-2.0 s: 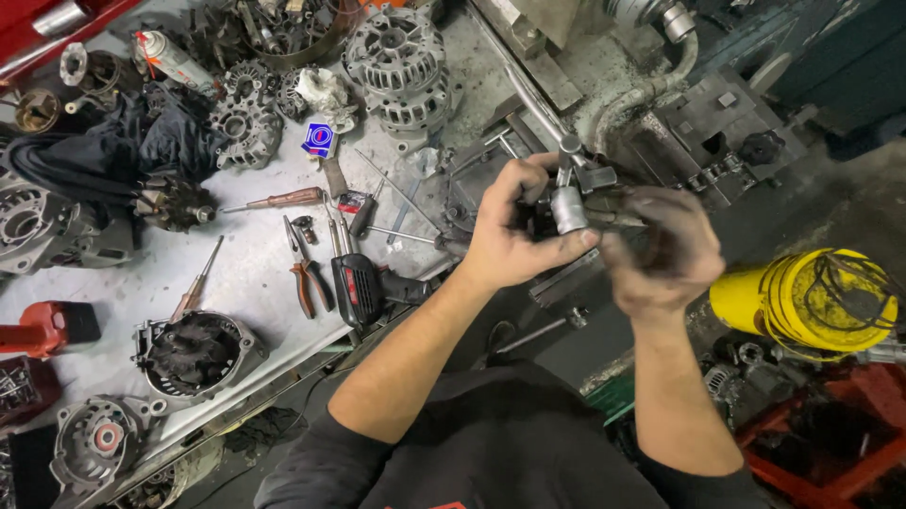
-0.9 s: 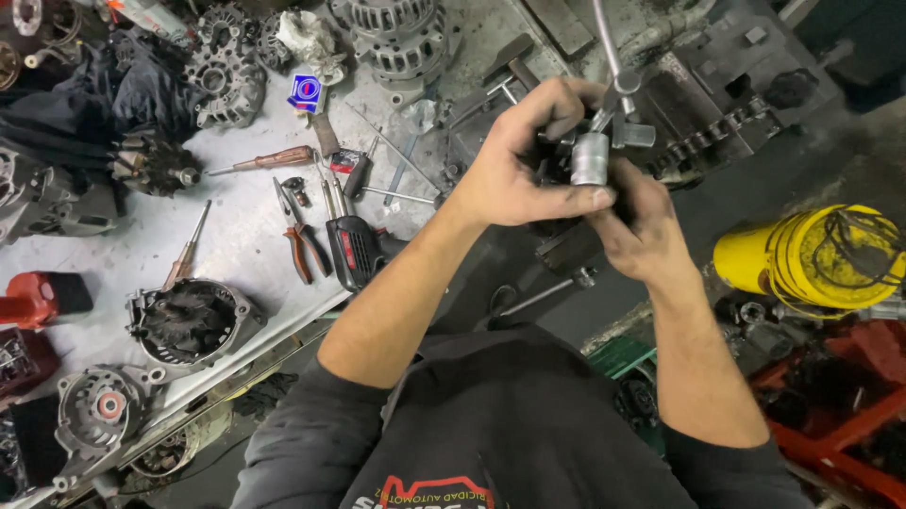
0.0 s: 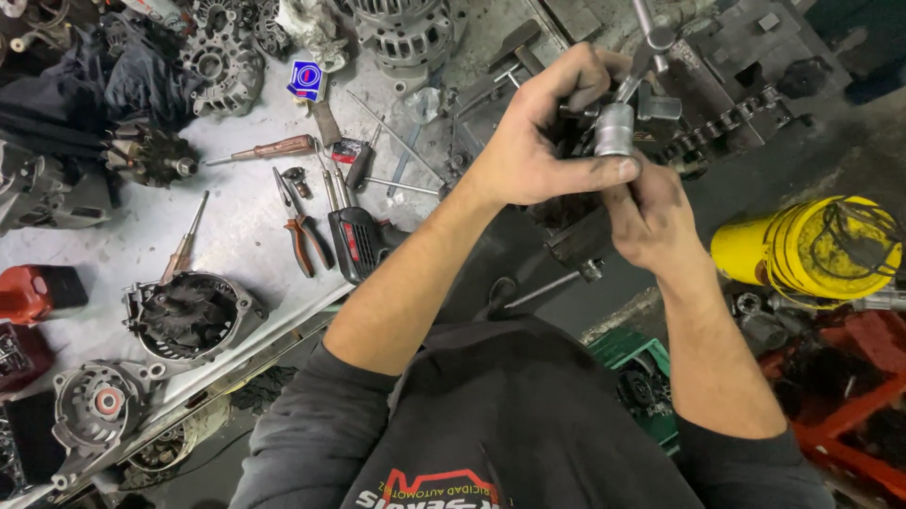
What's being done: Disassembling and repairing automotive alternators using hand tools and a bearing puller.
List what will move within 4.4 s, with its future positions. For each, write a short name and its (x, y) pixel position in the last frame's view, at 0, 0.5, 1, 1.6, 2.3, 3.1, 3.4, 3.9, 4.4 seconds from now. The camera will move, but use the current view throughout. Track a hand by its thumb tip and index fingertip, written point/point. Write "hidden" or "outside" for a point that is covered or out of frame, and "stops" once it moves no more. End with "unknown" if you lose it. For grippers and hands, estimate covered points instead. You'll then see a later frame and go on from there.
metal bearing puller: (641, 93) (644, 101) (647, 107) (640, 107) (633, 114) (623, 123) (622, 128) (620, 125) (619, 111)
chrome socket: (614, 131) (614, 137) (617, 144) (610, 145) (603, 152) (595, 160) (594, 166) (593, 164) (593, 152)
left hand: (627, 172)/(584, 111) (626, 179)/(584, 115) (626, 186)/(596, 119) (618, 190)/(593, 121) (610, 192)/(582, 125) (606, 200)/(572, 135) (604, 203)/(567, 140) (604, 202)/(565, 138) (607, 193)/(560, 133)
right hand: (610, 172)/(612, 182) (602, 188)/(609, 169) (613, 193)/(612, 180) (612, 191)/(601, 171) (604, 188)/(591, 172) (604, 165)/(593, 152) (596, 170)/(599, 152) (595, 195)/(597, 176) (594, 190)/(584, 172)

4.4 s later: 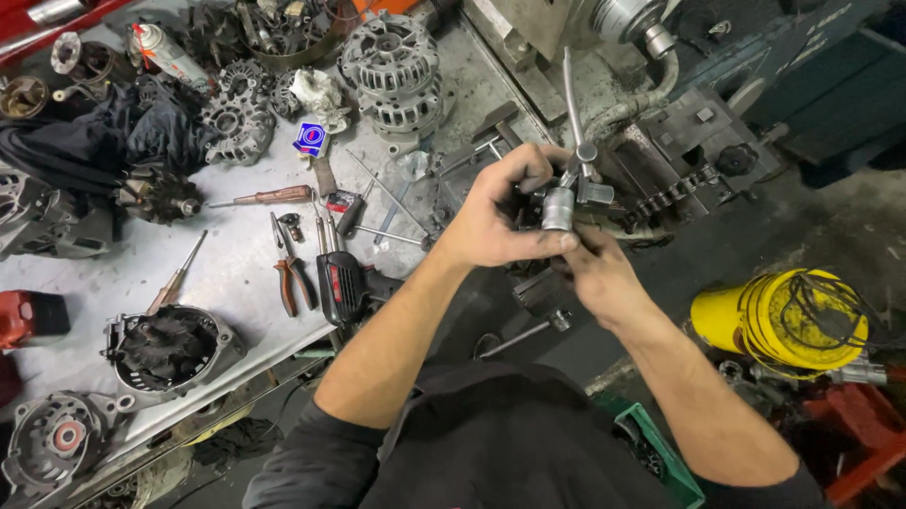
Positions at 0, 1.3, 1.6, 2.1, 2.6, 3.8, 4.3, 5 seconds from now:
metal bearing puller: (583, 181) (584, 181) (591, 169) (568, 196) (574, 141) (559, 152) (542, 179) (598, 197)
chrome socket: (558, 209) (559, 211) (565, 199) (576, 159) (582, 144) hidden hidden hidden
left hand: (569, 243)/(531, 193) (568, 243)/(561, 148) (574, 237)/(573, 158) (593, 177)/(589, 130) (594, 152)/(589, 119) (533, 83)/(541, 117) (500, 100)/(521, 123) (649, 87)/(606, 140)
right hand: (568, 248)/(560, 232) (563, 246)/(564, 233) (566, 233)/(554, 238) (575, 240)/(573, 230) (559, 197)/(557, 172) (547, 182)/(568, 159) (555, 233)/(559, 223) (559, 242)/(563, 241)

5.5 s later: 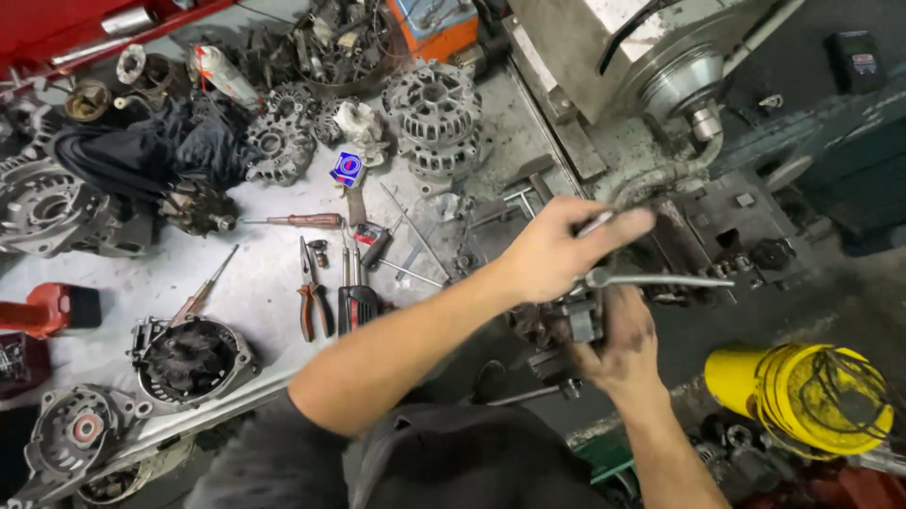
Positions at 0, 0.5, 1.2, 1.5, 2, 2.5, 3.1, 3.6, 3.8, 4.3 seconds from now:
metal bearing puller: (585, 300) (532, 305) (588, 250) (558, 261) (533, 280) (446, 414) (307, 342) (293, 267) (282, 274) (275, 282)
chrome socket: (595, 223) (578, 209) (555, 191) (527, 195) (457, 241) hidden hidden outside (89, 413) (188, 289)
left hand: (643, 231)/(610, 265) (512, 224)/(523, 254) (591, 175)/(558, 206) (557, 175)/(522, 211) (478, 215)/(486, 236) (358, 425)/(387, 396) outside outside (93, 419)/(80, 418) (175, 297)/(170, 290)
right hand: (561, 320)/(590, 283) (564, 333)/(574, 304) (568, 301)/(562, 292) (554, 322)/(553, 309) (586, 335)/(555, 289) (478, 487)/(440, 407) (297, 373)/(304, 345) (280, 286)/(295, 259) (278, 299)/(296, 269) (267, 304)/(288, 272)

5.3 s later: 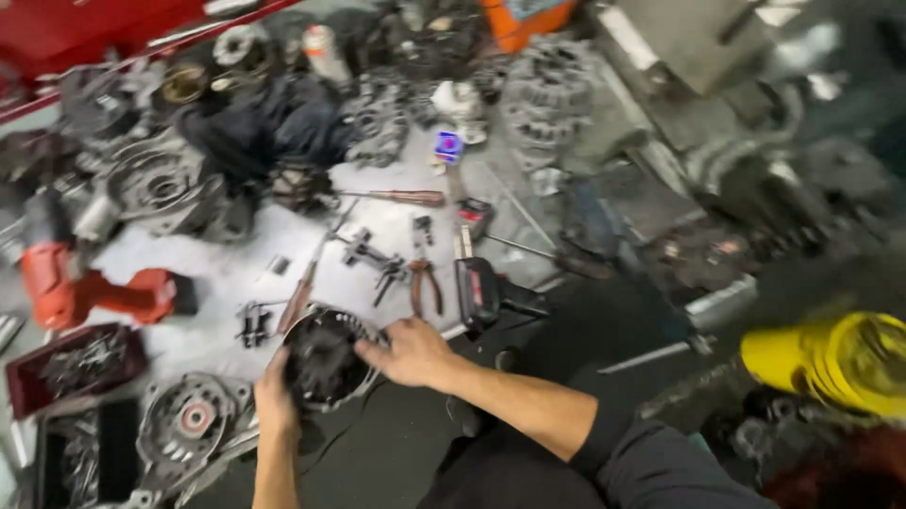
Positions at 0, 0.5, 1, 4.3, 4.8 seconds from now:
alternator housing with black core: (328, 359) (438, 383) (610, 421) hidden hidden
steel vise handle: (648, 358) (648, 358) (644, 389) (704, 350) (669, 371)
right hand: (359, 346)/(392, 339) (598, 415)/(593, 405) (605, 396)/(598, 390) (703, 346)/(702, 342) (705, 363)/(662, 366)

